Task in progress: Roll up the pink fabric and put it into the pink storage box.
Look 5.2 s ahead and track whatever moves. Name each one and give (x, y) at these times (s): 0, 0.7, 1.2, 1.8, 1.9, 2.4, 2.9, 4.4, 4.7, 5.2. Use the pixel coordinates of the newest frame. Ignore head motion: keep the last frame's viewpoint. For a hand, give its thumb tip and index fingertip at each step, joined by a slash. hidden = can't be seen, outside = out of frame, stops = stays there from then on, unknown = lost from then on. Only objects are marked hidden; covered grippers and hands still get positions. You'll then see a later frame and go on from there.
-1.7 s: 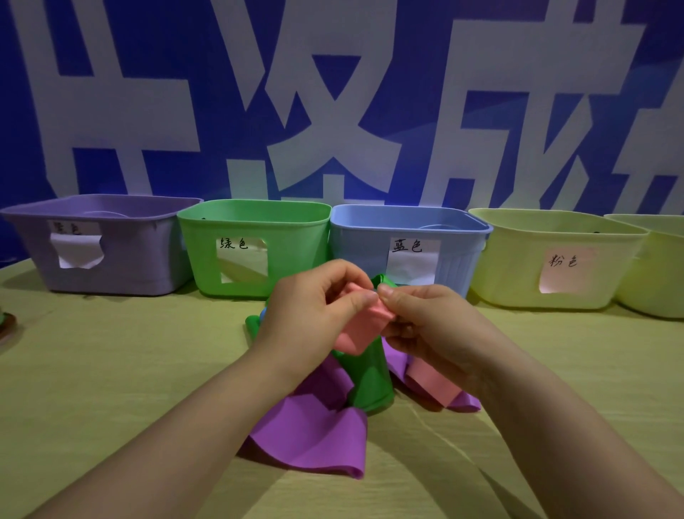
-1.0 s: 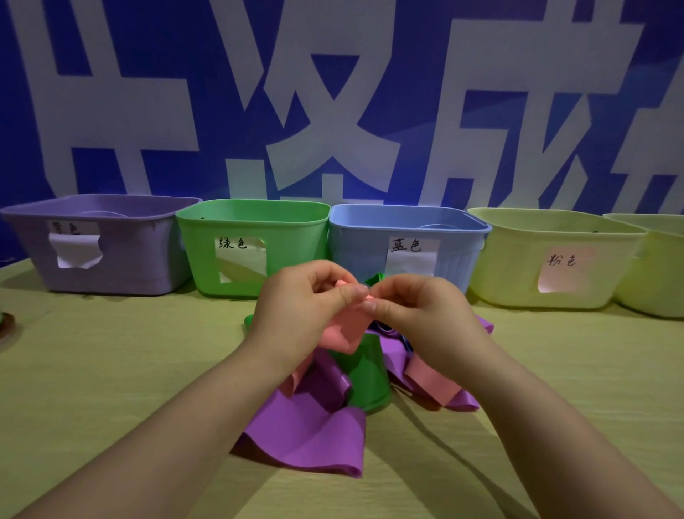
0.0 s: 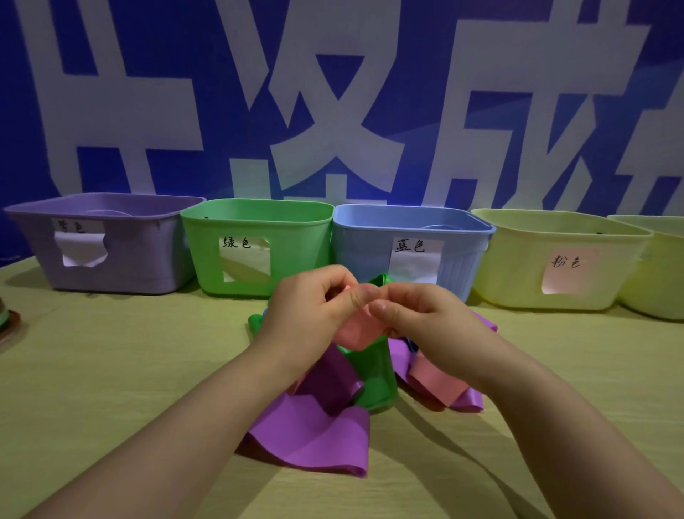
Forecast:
pink fabric band: (359, 326) (362, 325) (363, 311) (362, 316) (363, 316) (363, 310) (367, 308) (371, 304) (375, 310) (375, 309)
left hand: (379, 287)/(362, 303) (380, 289)/(361, 306) (391, 297)/(377, 289) (378, 294)/(372, 298) (375, 292)/(376, 293) (377, 297)/(377, 275) (372, 291)/(385, 265) (398, 313)/(382, 253) (391, 324)/(386, 266) (392, 320)/(380, 290)
right hand: (363, 303)/(352, 311) (365, 311)/(356, 314) (369, 299)/(371, 294) (364, 306)/(362, 304) (365, 307)/(362, 304) (367, 306)/(366, 305) (372, 309)/(366, 299) (376, 293)/(357, 294) (374, 295)/(355, 291) (376, 300)/(365, 297)

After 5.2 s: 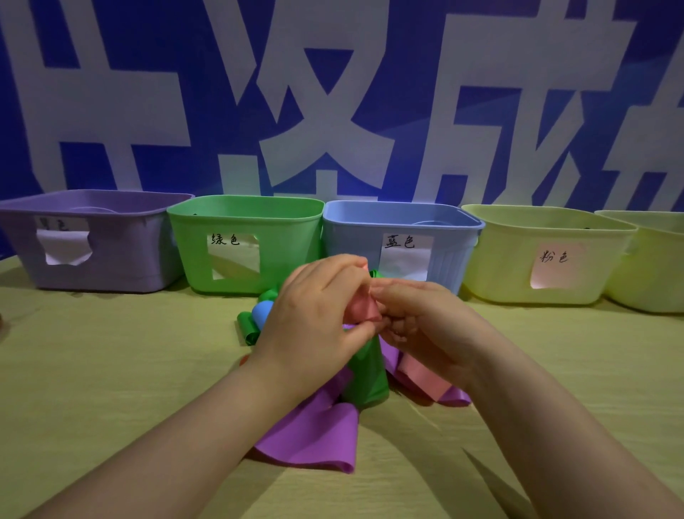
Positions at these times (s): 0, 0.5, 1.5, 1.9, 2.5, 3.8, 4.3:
pink fabric band: (362, 305) (364, 315) (366, 310) (368, 316) (369, 306) (371, 325) (367, 319)
left hand: (379, 316)/(367, 286) (379, 319)/(373, 287) (388, 337)/(369, 306) (389, 342)/(367, 305) (385, 329)/(360, 286) (391, 341)/(386, 287) (394, 336)/(375, 289)
right hand: (364, 297)/(353, 293) (364, 306)/(348, 300) (366, 307)/(358, 292) (366, 310)/(354, 299) (365, 308)/(366, 288) (364, 311)/(357, 297) (370, 305)/(361, 279)

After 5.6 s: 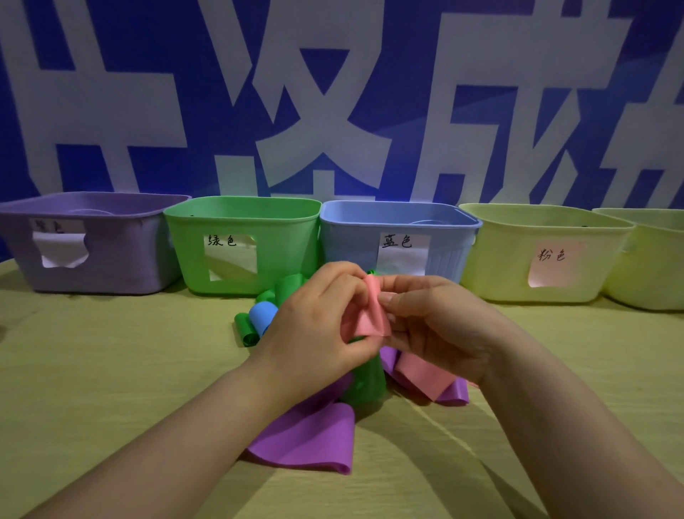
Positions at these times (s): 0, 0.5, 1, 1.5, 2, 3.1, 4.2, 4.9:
pink fabric band: (368, 310) (366, 309) (370, 304) (365, 303) (370, 296) (370, 302) (375, 295) (365, 282)
left hand: (378, 330)/(363, 302) (387, 328)/(374, 294) (393, 332)/(364, 297) (388, 324)/(370, 296) (391, 326)/(374, 290) (395, 338)/(368, 306) (381, 302)/(359, 262) (372, 301)/(365, 290)
right hand: (368, 302)/(343, 292) (361, 307)/(353, 282) (369, 301)/(371, 275) (363, 305)/(362, 278) (364, 303)/(368, 276) (380, 311)/(388, 280) (375, 301)/(354, 277) (355, 281)/(354, 272)

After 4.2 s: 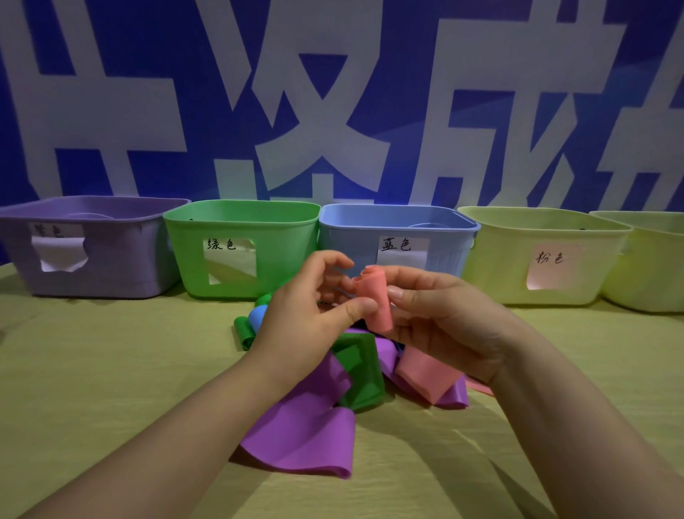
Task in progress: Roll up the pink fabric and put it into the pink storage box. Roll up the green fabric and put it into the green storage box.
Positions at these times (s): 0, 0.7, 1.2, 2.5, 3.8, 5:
pink fabric band: (374, 299) (364, 286) (474, 224) hidden hidden hidden
green fabric band: (360, 372) (360, 372) (360, 372) (360, 372) (360, 372) (384, 294)
left hand: (380, 305)/(358, 265) (371, 305)/(364, 293) (473, 229)/(491, 214) (542, 220)/(535, 217) (345, 311)/(349, 317) (355, 282)/(363, 299)
right hand: (374, 304)/(353, 280) (354, 285)/(354, 276) (485, 215)/(495, 220) (590, 196)/(569, 198) (388, 304)/(373, 305) (424, 270)/(413, 261)

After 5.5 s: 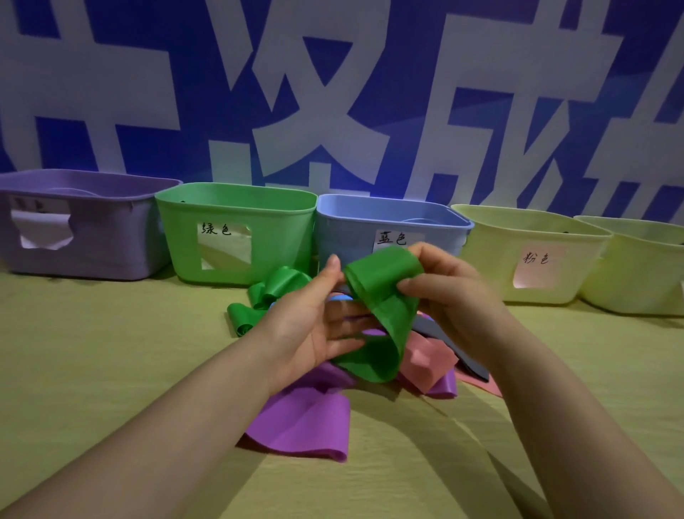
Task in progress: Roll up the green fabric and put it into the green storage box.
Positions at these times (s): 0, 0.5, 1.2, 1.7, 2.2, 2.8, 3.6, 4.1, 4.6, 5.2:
green fabric band: (387, 305) (384, 328) (373, 340) (371, 345) (371, 349) (375, 354) (373, 354) (376, 353) stops
left hand: (344, 259)/(373, 276) (378, 305)/(392, 243) (365, 295)/(370, 277) (361, 295)/(366, 289) (360, 295)/(363, 290) (361, 308)/(372, 296) (362, 299)/(364, 301) (381, 306)/(374, 304) (369, 305)/(370, 308) (382, 324)/(379, 305)
right hand: (394, 292)/(394, 279) (389, 260)/(367, 278) (364, 295)/(366, 277) (360, 301)/(367, 293) (359, 303)/(359, 291) (367, 301)/(358, 298) (356, 316)/(355, 304) (368, 301)/(364, 302) (366, 302)/(361, 305) (371, 306)/(369, 310)

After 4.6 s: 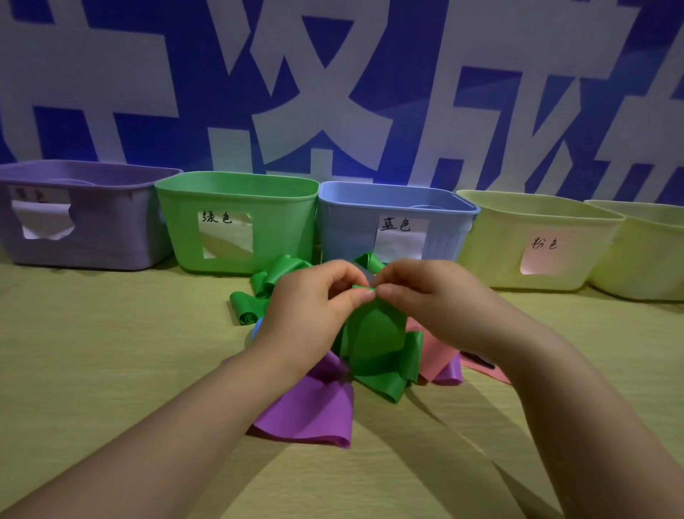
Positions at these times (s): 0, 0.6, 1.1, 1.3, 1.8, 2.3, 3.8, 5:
green fabric band: (377, 337) (382, 338) (377, 336) (378, 334) (379, 335) (380, 329) (374, 321) (374, 288)
left hand: (372, 291)/(373, 293) (385, 309)/(383, 290) (369, 289)/(371, 291) (370, 284)/(372, 292) (374, 296)/(376, 286) (373, 277)/(372, 285) (368, 274)/(368, 282) (396, 299)/(367, 239)
right hand: (369, 287)/(364, 291) (374, 292)/(372, 296) (363, 300)/(359, 289) (367, 298)/(370, 290) (371, 285)/(365, 293) (370, 292)/(377, 279) (370, 264)/(375, 279) (370, 247)/(374, 258)

